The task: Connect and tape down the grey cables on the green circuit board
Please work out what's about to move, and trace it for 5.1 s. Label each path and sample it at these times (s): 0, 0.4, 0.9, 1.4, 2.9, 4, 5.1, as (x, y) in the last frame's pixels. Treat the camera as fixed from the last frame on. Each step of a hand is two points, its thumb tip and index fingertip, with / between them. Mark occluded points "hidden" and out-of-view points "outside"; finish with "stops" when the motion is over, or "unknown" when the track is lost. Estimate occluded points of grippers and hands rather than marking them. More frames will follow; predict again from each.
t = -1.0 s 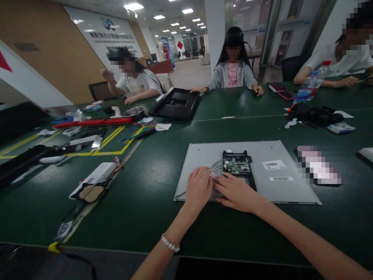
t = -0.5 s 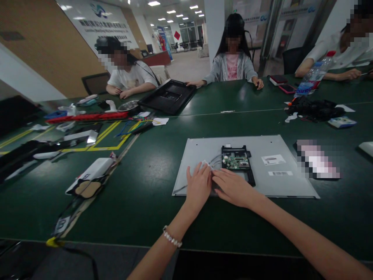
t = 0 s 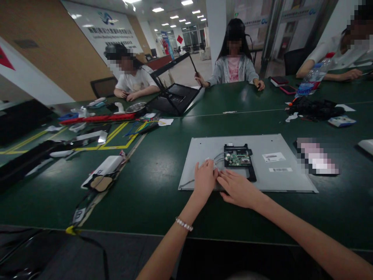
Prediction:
grey metal display panel: (247, 163) (247, 163) (247, 163) (238, 159) (174, 166) stops
green circuit board in black bracket: (237, 159) (237, 159) (237, 159) (237, 159) (237, 159) (159, 146) (158, 146)
grey cable bundle: (217, 159) (220, 159) (128, 155) stops
long white tape strip: (215, 168) (201, 159) (182, 147) (163, 134) stops
left hand: (215, 169)/(215, 164) (216, 163)/(216, 158) (236, 164)/(236, 154) (261, 187)/(262, 173) (183, 176)/(181, 164) (167, 151)/(165, 146) unknown
right hand: (222, 193)/(216, 182) (253, 162)/(251, 147) (268, 158)/(269, 146) (261, 161)/(264, 149) (200, 171)/(199, 159) stops

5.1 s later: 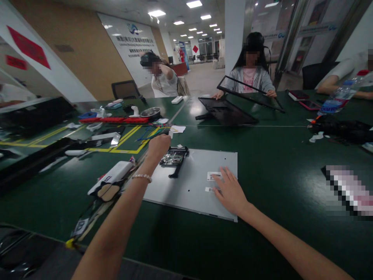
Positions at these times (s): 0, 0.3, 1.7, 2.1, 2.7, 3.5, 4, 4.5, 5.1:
grey metal display panel: (189, 180) (189, 180) (189, 180) (194, 183) (200, 190) (228, 198) (249, 202) (263, 200) (268, 202)
green circuit board in black bracket: (173, 159) (173, 159) (173, 159) (173, 159) (173, 159) (173, 159) (173, 159) (173, 159) (242, 177)

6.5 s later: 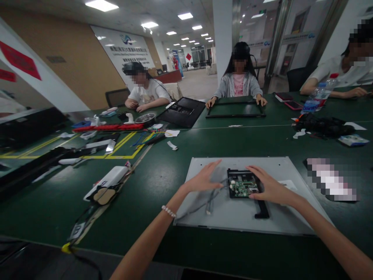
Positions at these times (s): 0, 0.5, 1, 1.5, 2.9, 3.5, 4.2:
long white tape strip: (172, 145) (181, 153) (192, 161) (204, 170) (200, 175) stops
short white tape strip: (174, 148) hidden hidden hidden (234, 165) (235, 167) (235, 169)

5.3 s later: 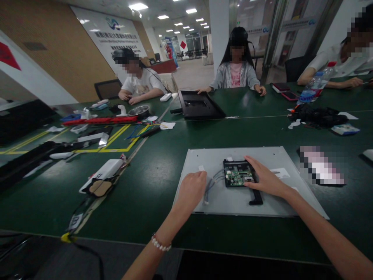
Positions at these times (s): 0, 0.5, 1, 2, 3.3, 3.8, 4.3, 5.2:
grey metal display panel: (245, 180) (245, 180) (245, 180) (245, 180) (245, 180) (240, 180) (236, 180) (200, 178)
grey cable bundle: (209, 186) (218, 179) (216, 177) (206, 188) (216, 179) (212, 177) stops
long white tape strip: (202, 169) (207, 177) (209, 181) (213, 177) (212, 184) stops
left hand: (203, 178)/(203, 183) (215, 188)/(217, 182) (211, 192)/(213, 183) (202, 197)/(206, 189) (211, 191)/(211, 179) (208, 190)/(208, 181) (216, 195)/(219, 187) (242, 204)/(242, 187)
right hand: (246, 183)/(245, 157) (246, 183)/(245, 157) (243, 184)/(236, 163) (222, 184)/(216, 183) (229, 210)/(219, 200) (307, 196)/(310, 181) (294, 195)/(296, 180) (251, 211)/(242, 191)

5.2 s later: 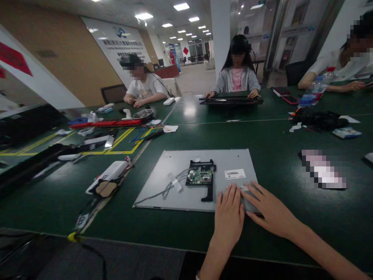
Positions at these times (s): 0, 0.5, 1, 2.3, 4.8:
grey metal display panel: (201, 180) (184, 179) (177, 179) (177, 179) (181, 180)
green circuit board in black bracket: (200, 174) (200, 174) (200, 174) (167, 159) (167, 159)
left hand: (241, 205)/(242, 189) (215, 205)/(219, 189) (197, 194)/(201, 185) (171, 157)/(171, 152) (146, 157)/(145, 158)
right hand: (250, 213)/(242, 193) (228, 216)/(218, 196) (211, 196)/(207, 182) (211, 196)/(207, 182) (228, 167)/(228, 158)

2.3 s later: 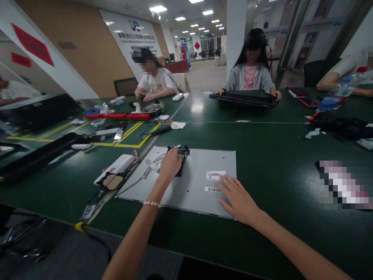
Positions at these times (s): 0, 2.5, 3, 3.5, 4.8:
grey metal display panel: (186, 180) (189, 181) (203, 186) (225, 190) (252, 193)
green circuit board in black bracket: (177, 158) (182, 164) (182, 164) (182, 164) (233, 170)
left hand: (180, 155)/(180, 150) (154, 152)/(153, 153) (162, 152)/(161, 152) unknown
right hand: (220, 201)/(216, 184) (241, 172)/(240, 161) (270, 173)/(266, 164) (299, 180)/(294, 167) (272, 185)/(268, 170)

